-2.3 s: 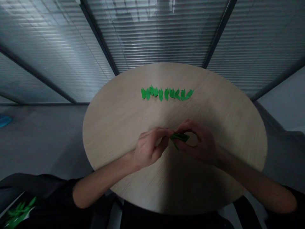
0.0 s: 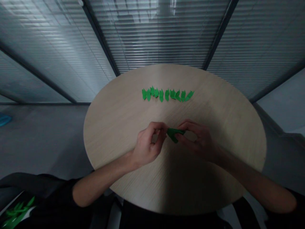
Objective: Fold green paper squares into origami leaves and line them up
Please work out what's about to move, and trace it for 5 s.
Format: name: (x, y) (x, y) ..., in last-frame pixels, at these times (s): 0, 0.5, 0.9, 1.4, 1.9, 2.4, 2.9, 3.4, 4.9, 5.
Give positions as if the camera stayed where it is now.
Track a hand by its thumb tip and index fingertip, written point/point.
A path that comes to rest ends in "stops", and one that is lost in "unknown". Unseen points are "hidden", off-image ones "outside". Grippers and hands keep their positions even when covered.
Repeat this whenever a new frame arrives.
folded green origami paper: (173, 134) (173, 135) (173, 134) (173, 135) (174, 134) (173, 131) (173, 131) (170, 125) (169, 130) (170, 130)
left hand: (164, 131)/(166, 130) (164, 132)/(167, 131) (164, 131)/(166, 130) (164, 132)/(167, 131) (164, 132)/(167, 130) (168, 135)/(168, 124) (172, 138)/(170, 126) (166, 126)/(161, 122) (172, 131)/(170, 130) (172, 131)/(170, 130)
right hand: (176, 136)/(177, 137) (176, 135)/(177, 138) (176, 136)/(177, 138) (177, 134)/(177, 138) (176, 135)/(177, 138) (176, 134)/(175, 132) (177, 134)/(174, 130) (176, 135)/(177, 117) (179, 134)/(177, 129) (179, 134)/(178, 128)

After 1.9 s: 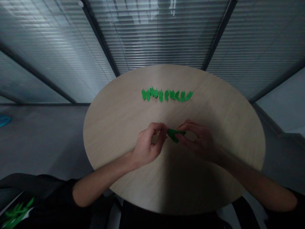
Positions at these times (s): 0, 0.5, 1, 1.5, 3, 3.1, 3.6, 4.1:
folded green origami paper: (173, 134) (173, 131) (172, 131) (170, 125) (169, 130) (169, 130) (170, 132) (173, 134)
left hand: (164, 132)/(166, 130) (167, 135)/(167, 125) (171, 138)/(169, 126) (166, 126)/(160, 122) (172, 131)/(170, 130) (172, 131)/(170, 130) (172, 132)/(171, 133) (172, 135)/(172, 134)
right hand: (176, 135)/(176, 138) (176, 134)/(175, 132) (177, 134)/(173, 130) (175, 135)/(176, 117) (178, 134)/(177, 129) (178, 134)/(177, 129) (177, 136)/(176, 128) (178, 132)/(179, 133)

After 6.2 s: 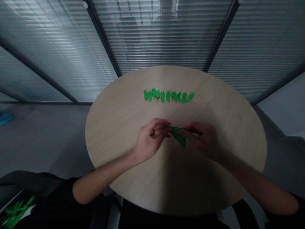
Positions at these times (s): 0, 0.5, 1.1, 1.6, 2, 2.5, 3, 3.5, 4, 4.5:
folded green origami paper: (177, 134) (176, 131) (175, 133) (175, 134) (176, 134) (176, 138) (178, 139) (179, 134) (178, 129) (179, 128)
left hand: (172, 129)/(170, 125) (174, 128)/(168, 129) (175, 128)/(170, 133) (175, 128)/(171, 135) (176, 127)/(170, 134) (174, 133)/(171, 137) (173, 133)/(172, 138) (173, 139)/(175, 130) (171, 134)/(172, 132) (172, 135)/(171, 130)
right hand: (178, 131)/(178, 134) (177, 131)/(174, 136) (175, 137)/(176, 139) (175, 138)/(176, 141) (177, 136)/(179, 141) (175, 137)/(176, 141) (178, 134)/(177, 141) (179, 126)/(180, 135) (176, 137)/(178, 126) (180, 133)/(181, 127)

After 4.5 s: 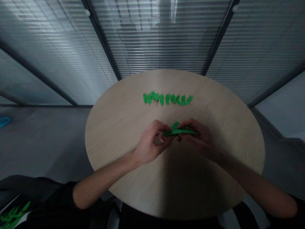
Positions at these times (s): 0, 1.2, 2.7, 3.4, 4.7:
folded green origami paper: (178, 130) (179, 130) (178, 127) (180, 128) (184, 128)
left hand: (171, 137)/(170, 132) (172, 136)/(176, 133) (174, 133)/(168, 133) (173, 134)/(168, 135) (176, 137)/(179, 130)
right hand: (179, 135)/(180, 130) (178, 136)/(178, 132) (182, 128)/(185, 131) (182, 131)/(185, 132) (181, 128)/(186, 131)

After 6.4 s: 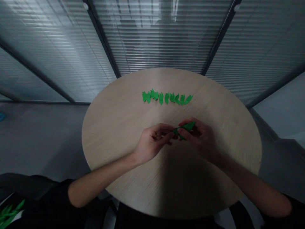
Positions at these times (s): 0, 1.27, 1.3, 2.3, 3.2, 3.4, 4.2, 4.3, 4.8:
left hand: (175, 135)/(175, 131) (177, 134)/(171, 130) (177, 134)/(171, 130) (173, 134)/(171, 131) (174, 135)/(168, 129) (175, 135)/(173, 134) (172, 132)/(170, 138) (171, 132)/(170, 138) (176, 136)/(173, 138)

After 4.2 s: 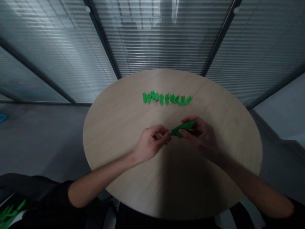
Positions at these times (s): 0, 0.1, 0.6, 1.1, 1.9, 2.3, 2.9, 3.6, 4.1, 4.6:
folded green origami paper: (181, 129) (181, 129) (179, 130) (177, 130) (170, 134) (171, 137) (170, 138) (166, 135) (166, 135) (164, 133)
left hand: (172, 133)/(170, 139) (172, 133)/(170, 139) (177, 137)/(173, 139) (173, 135)/(171, 137) (171, 139)/(176, 130) (171, 143)/(172, 136) (175, 144)/(171, 137) (171, 138)/(168, 134) (173, 146)/(173, 134) (173, 138)/(168, 134)
right hand: (178, 130)/(181, 123) (179, 129)/(182, 123) (175, 135)/(184, 124) (175, 135)/(180, 124) (178, 136)/(179, 135) (180, 138)/(180, 137) (178, 138)/(178, 137) stops

